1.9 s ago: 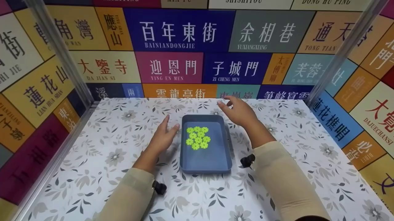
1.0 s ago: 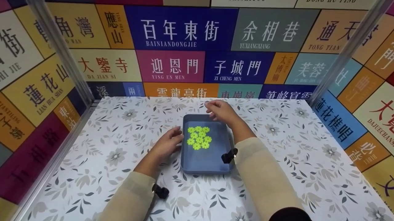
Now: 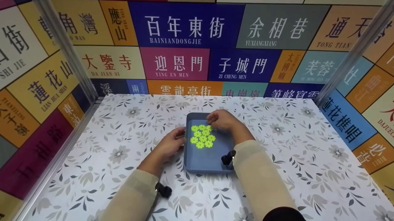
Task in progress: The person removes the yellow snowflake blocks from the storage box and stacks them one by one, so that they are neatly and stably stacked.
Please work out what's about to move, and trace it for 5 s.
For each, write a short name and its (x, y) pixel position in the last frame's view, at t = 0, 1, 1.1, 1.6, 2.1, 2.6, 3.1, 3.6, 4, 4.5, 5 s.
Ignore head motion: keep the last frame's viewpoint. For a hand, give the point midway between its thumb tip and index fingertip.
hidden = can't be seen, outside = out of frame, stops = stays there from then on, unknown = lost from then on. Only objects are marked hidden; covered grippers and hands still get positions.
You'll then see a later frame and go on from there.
yellow snowflake block: (209, 128) (210, 127) (210, 126) (208, 123) (209, 115) (218, 111) (233, 114) (240, 119) (243, 124) (245, 127) (245, 130)
right hand: (213, 121) (213, 124) (213, 124) (210, 120) (213, 112) (222, 109) (236, 112) (243, 117) (247, 121) (251, 123) (252, 124)

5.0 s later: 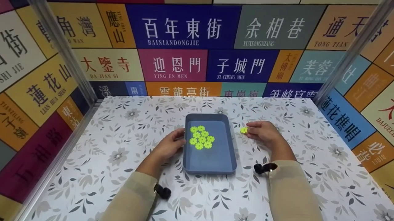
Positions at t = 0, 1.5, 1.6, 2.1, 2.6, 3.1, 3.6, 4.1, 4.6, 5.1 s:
right hand: (251, 125) (246, 117) (243, 117) (225, 115) (214, 123) (214, 129) (214, 134) stops

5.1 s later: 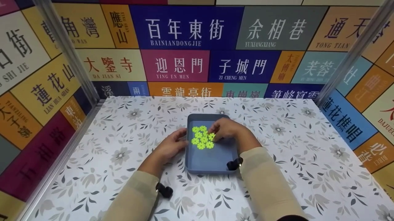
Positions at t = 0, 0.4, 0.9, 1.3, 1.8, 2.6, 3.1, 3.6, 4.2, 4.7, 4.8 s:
yellow snowflake block: (212, 136) (210, 130) (217, 121) (231, 120) (242, 123) (247, 130) stops
right hand: (215, 135) (214, 127) (221, 117) (237, 115) (247, 119) (255, 124) (254, 125) (255, 123) (247, 116) (232, 115) (227, 115)

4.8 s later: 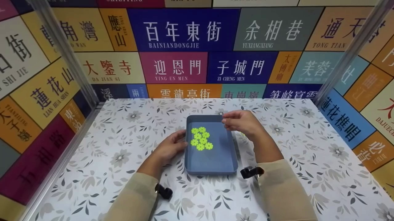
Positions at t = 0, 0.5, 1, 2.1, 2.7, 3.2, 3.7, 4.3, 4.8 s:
yellow snowflake block: (202, 130) (202, 130) (202, 130) (202, 130) (202, 127) (202, 120) (202, 113) (223, 112) (236, 116)
right hand: (226, 116) (211, 115) (204, 118) (205, 126) (205, 123) (205, 116) (207, 108) (229, 107) (242, 112)

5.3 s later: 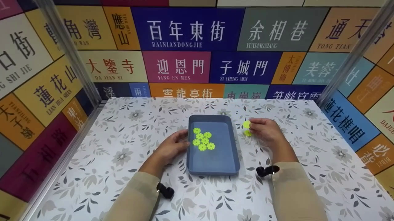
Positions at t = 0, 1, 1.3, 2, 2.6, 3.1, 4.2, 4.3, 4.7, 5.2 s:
yellow snowflake block: (247, 125) (249, 132) stops
right hand: (254, 119) (256, 125) (256, 125) (254, 118) (238, 116) (218, 120) (210, 126) (210, 127) (211, 130) (212, 132)

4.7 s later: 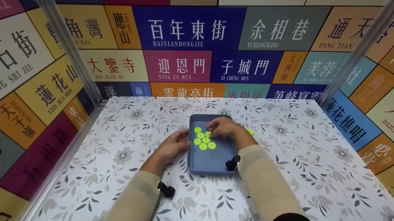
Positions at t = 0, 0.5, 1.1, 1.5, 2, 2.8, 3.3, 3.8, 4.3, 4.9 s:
yellow snowflake block: (208, 134) (208, 134) (209, 134) (209, 132) (208, 127) (225, 116) (242, 121) (249, 126) (251, 129) (250, 131)
right hand: (212, 130) (213, 132) (213, 132) (213, 130) (213, 123) (230, 111) (247, 116) (254, 121) (257, 124) (256, 126)

